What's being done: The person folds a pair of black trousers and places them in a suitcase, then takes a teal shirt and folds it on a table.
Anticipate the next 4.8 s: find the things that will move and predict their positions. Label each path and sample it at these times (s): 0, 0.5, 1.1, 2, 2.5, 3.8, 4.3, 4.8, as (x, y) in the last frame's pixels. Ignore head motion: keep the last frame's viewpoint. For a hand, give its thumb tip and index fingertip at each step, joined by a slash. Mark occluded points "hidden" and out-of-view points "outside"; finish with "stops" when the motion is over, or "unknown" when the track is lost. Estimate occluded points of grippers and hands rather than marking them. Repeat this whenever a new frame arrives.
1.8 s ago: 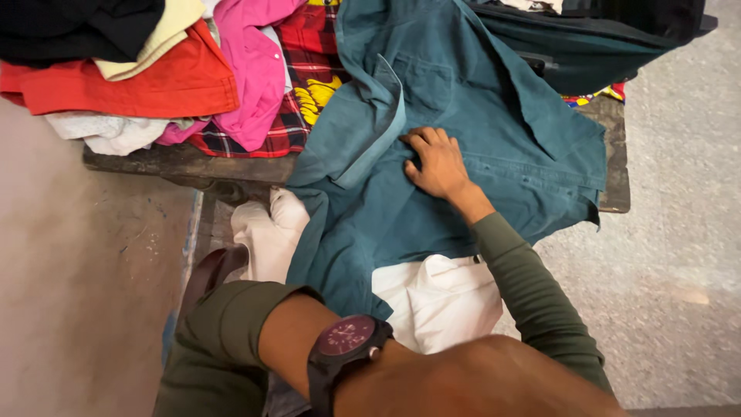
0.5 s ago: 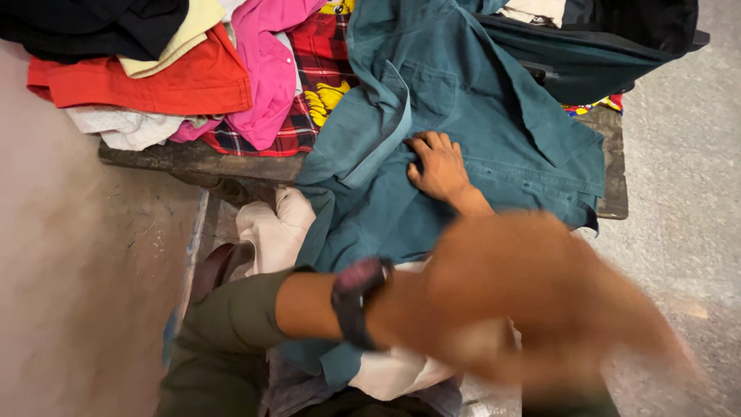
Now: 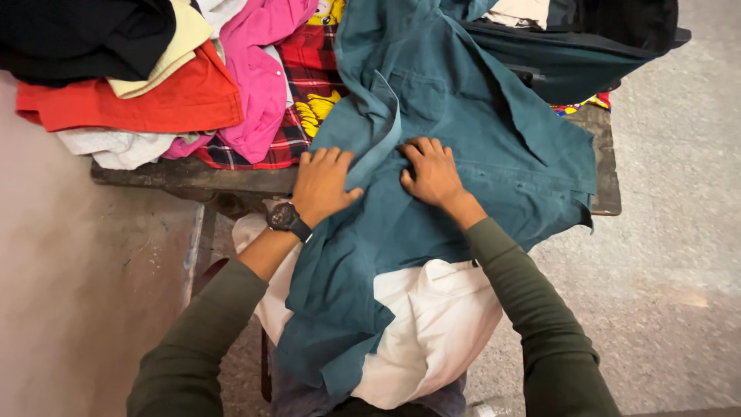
left hand: (360, 188)/(352, 158) (276, 105)/(263, 118) (357, 140)/(354, 136) (369, 159)/(349, 123) (361, 171)/(361, 126) (331, 117)/(321, 105) (319, 108)/(319, 110) (311, 121)/(314, 105)
right hand: (407, 173)/(401, 148) (404, 170)/(398, 146) (374, 181)/(378, 165) (388, 180)/(392, 179) (388, 162)/(387, 144) (369, 224)/(361, 220) (369, 218)/(366, 218) (368, 208)/(363, 202)

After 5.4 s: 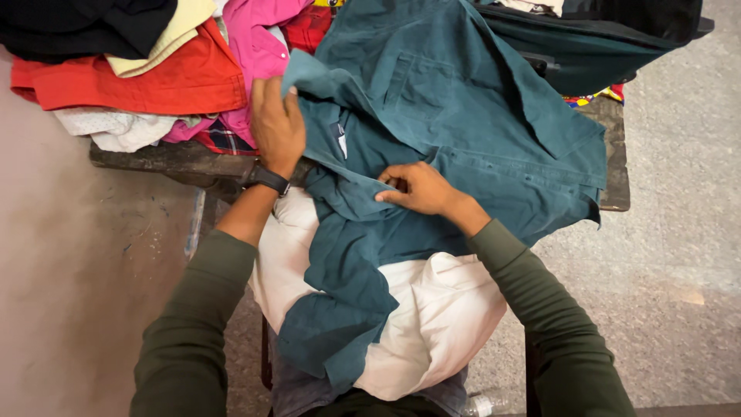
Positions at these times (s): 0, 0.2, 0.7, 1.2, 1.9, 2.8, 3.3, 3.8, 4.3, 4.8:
left hand: (296, 92)/(288, 84) (310, 101)/(290, 84) (314, 107)/(299, 91) (320, 118)/(280, 93) (312, 116)/(265, 96) (310, 120)/(332, 115) (335, 125)/(344, 120) (332, 116)/(335, 103) (361, 138)/(360, 130) (378, 144)/(374, 140)
right hand: (381, 193)/(382, 183) (391, 167)/(394, 163) (409, 150)/(410, 147) (407, 152)/(404, 145) (413, 162)/(394, 155) (400, 169)/(391, 156) (395, 168)/(388, 154) (394, 174)/(382, 156) (394, 178)/(378, 162) (392, 163)/(392, 153)

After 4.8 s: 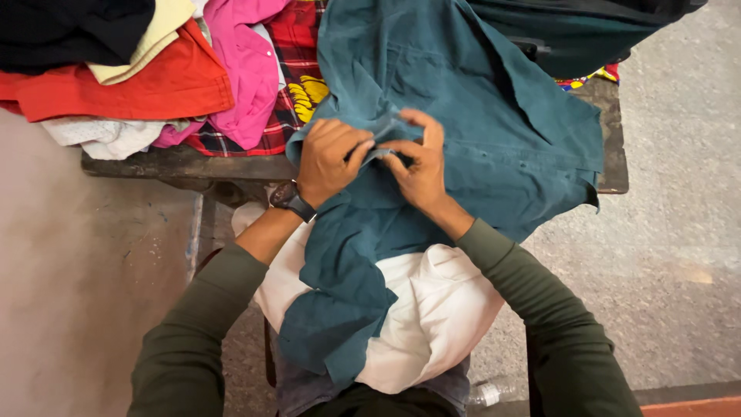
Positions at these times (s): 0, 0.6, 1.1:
left hand: (370, 142)/(366, 138) (359, 142)/(346, 122) (337, 105)/(319, 99)
right hand: (385, 161)/(385, 150) (423, 124)/(445, 110) (410, 137)/(418, 132)

